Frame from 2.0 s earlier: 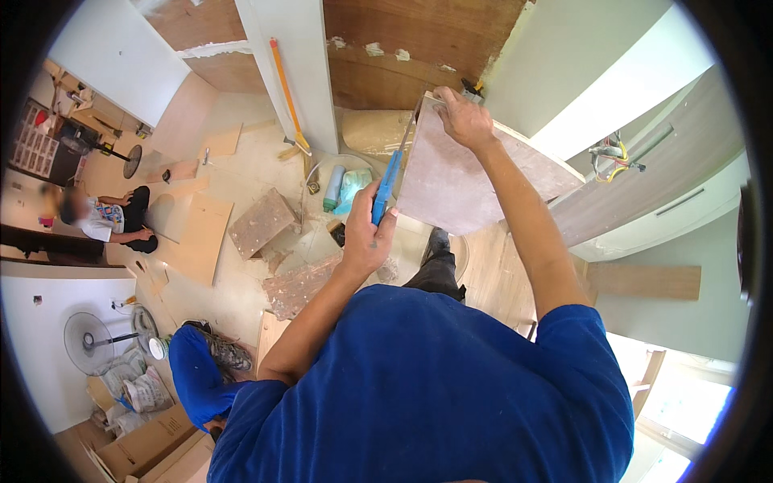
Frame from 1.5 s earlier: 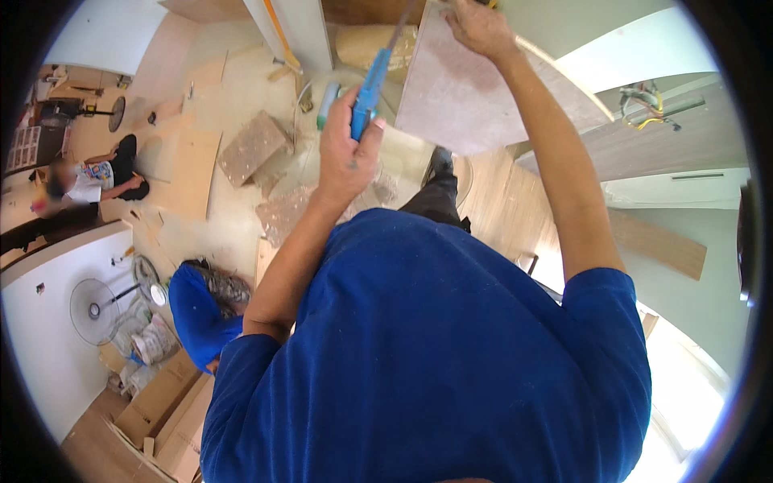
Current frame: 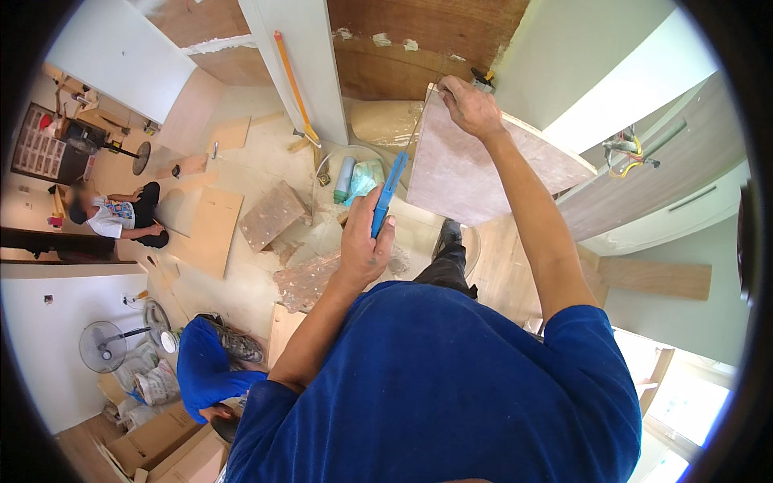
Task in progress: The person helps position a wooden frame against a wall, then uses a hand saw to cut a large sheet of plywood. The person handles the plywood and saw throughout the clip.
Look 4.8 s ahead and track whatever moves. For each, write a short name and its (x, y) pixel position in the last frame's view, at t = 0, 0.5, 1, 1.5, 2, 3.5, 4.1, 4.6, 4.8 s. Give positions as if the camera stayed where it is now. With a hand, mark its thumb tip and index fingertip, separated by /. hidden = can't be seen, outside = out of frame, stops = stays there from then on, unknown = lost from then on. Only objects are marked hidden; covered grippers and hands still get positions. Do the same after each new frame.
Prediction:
blue-handled hand saw: (400, 161) (400, 164) (390, 197) (395, 183) (409, 144) (418, 122) (426, 101) (416, 130) (420, 125)
left hand: (388, 218)/(378, 186) (394, 221)/(378, 191) (381, 255)/(366, 233) (386, 238)/(371, 216) (402, 194)/(388, 177) (414, 178)/(408, 140) (420, 146)/(415, 109) (411, 178)/(406, 140) (415, 174)/(409, 136)
right hand: (444, 93)/(444, 86) (444, 96)/(440, 86) (441, 97)/(440, 87) (442, 97)/(439, 88) (442, 97)/(439, 88) (442, 108)/(455, 94) stops

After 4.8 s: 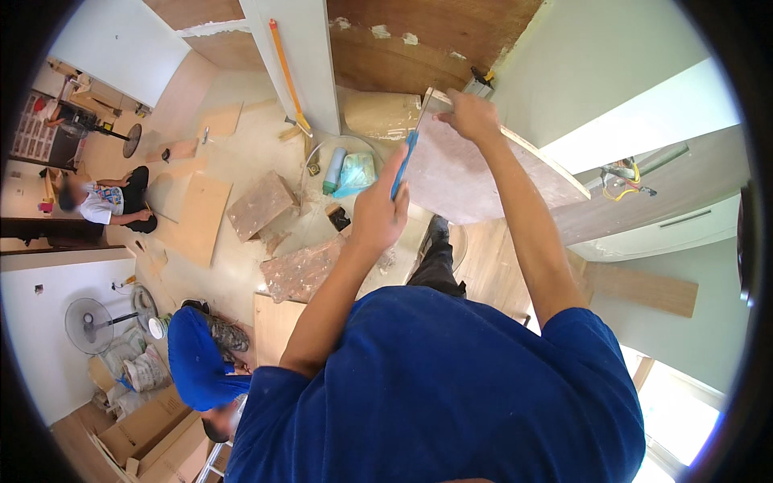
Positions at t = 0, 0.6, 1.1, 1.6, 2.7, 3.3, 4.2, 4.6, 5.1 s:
blue-handled hand saw: (413, 138) (419, 136) (427, 111) (423, 120) (424, 113) (419, 108) (377, 209) (415, 114) (422, 106)
left hand: (404, 187)/(401, 149) (413, 187)/(408, 153) (421, 159)/(415, 121) (413, 175)/(411, 139) (411, 173)/(409, 134) (405, 166)/(402, 129) (370, 245)/(368, 206) (399, 168)/(400, 127) (405, 159)/(405, 120)

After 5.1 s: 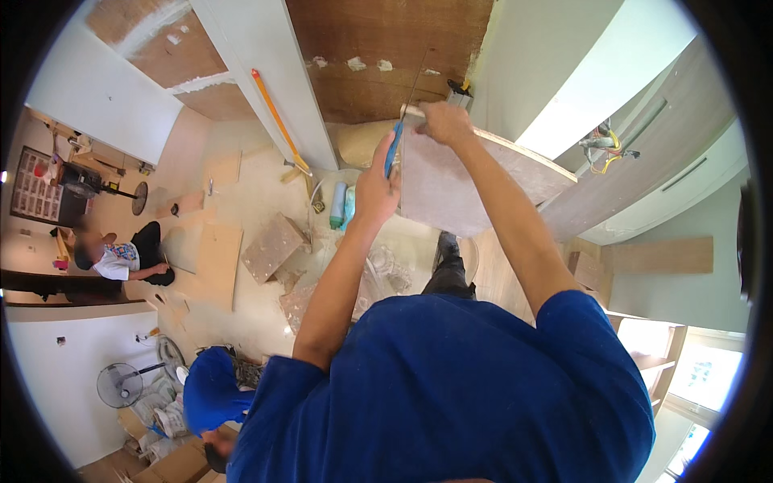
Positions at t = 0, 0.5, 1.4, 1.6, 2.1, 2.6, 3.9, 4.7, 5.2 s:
blue-handled hand saw: (400, 126) (395, 128) (399, 143) (399, 140) (406, 180) (345, 177) (108, 380) (106, 377) (258, 360)
large plywood sheet: (453, 181) (454, 184) (455, 180) (450, 177) (442, 189) (431, 216) (232, 296) (200, 285) (235, 255)
left hand: (394, 178)/(388, 142) (390, 181)/(383, 144) (401, 191)/(390, 157) (403, 184)/(393, 151) (408, 221)/(398, 194) (367, 238)/(344, 195) (118, 386)/(100, 373) (121, 391)/(105, 378) (272, 367)/(259, 362)
right hand: (416, 133)/(425, 117) (415, 130)/(423, 113) (416, 142)/(422, 125) (425, 136)/(428, 113) (493, 182)/(496, 160) (482, 170)/(483, 151) (154, 271)/(149, 254) (137, 257)/(135, 235) (162, 209)/(150, 193)

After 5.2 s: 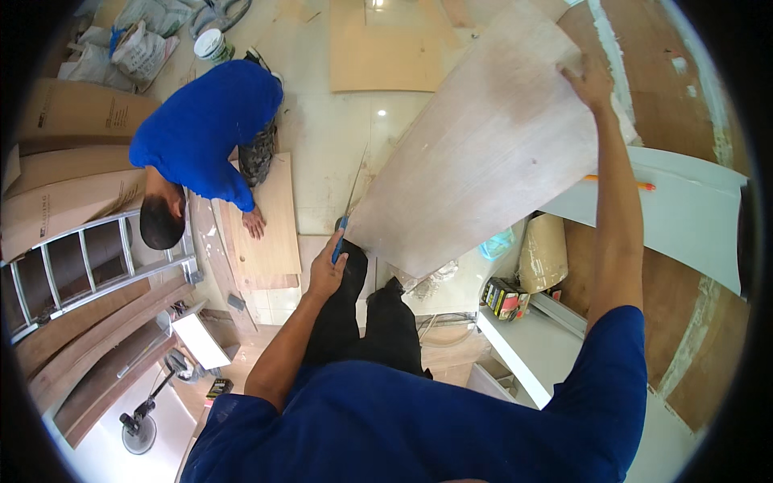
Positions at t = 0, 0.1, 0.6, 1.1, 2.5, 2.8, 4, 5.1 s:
blue-handled hand saw: (343, 222) (348, 218) (380, 164) (375, 170) (366, 178) (359, 209) (352, 220) (362, 228)
large plywood sheet: (477, 151) (487, 157) (493, 171) (479, 167) (429, 178) (434, 170) stops
left hand: (346, 252)/(341, 227) (351, 246)/(346, 222) (385, 188)/(377, 168) (380, 196)/(369, 176) (370, 200)/(364, 182) (356, 232)/(353, 212) (338, 248)/(345, 220) (369, 257)/(347, 234)
right hand: (565, 67)/(585, 50) (570, 66)/(589, 53) (600, 74)/(613, 70) (579, 63)/(596, 60) (451, 228)/(459, 230) (438, 257)/(441, 256) (443, 373)/(441, 372) (539, 212)/(537, 210)

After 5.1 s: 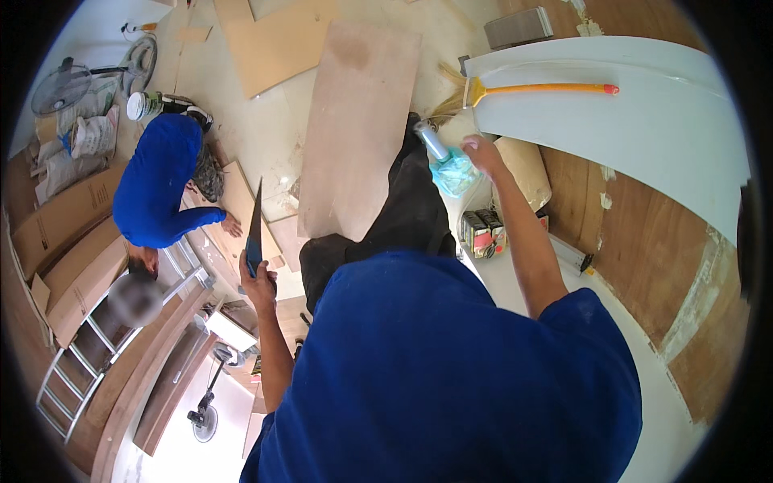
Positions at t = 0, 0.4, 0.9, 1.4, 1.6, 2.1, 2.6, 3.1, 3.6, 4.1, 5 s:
blue-handled hand saw: (254, 238) (295, 193) (251, 221) (301, 196) (327, 182) (328, 180) (337, 178) (350, 177) (300, 174) (290, 145) (273, 155)
large plywood sheet: (356, 127) (356, 127) (356, 127) (356, 127) (356, 127) (356, 127) (356, 127) (356, 127) (356, 127) (357, 131) (344, 156)
translucent bottle with green cap: (431, 141) (431, 141) (431, 141) (431, 141) (431, 141) (463, 135) (486, 157) (491, 154) stops
left hand: (263, 260)/(245, 246) (302, 216)/(285, 201) (256, 246)/(243, 227) (320, 242)/(315, 213) (341, 218)/(337, 194) (343, 215)/(337, 196) (345, 214)/(340, 194) (358, 214)/(358, 192) (318, 201)/(320, 190) (318, 171)/(308, 156) (280, 187)/(285, 170)
right hand: (463, 150)/(466, 146) (470, 192)/(471, 190) (473, 267)/(476, 265) (449, 178)/(456, 175) (448, 152)/(464, 145) (458, 135)/(464, 135) (492, 151)/(482, 155) (505, 170)/(495, 167) (429, 149)/(426, 151) (394, 154)/(401, 153) (402, 164)/(408, 163)

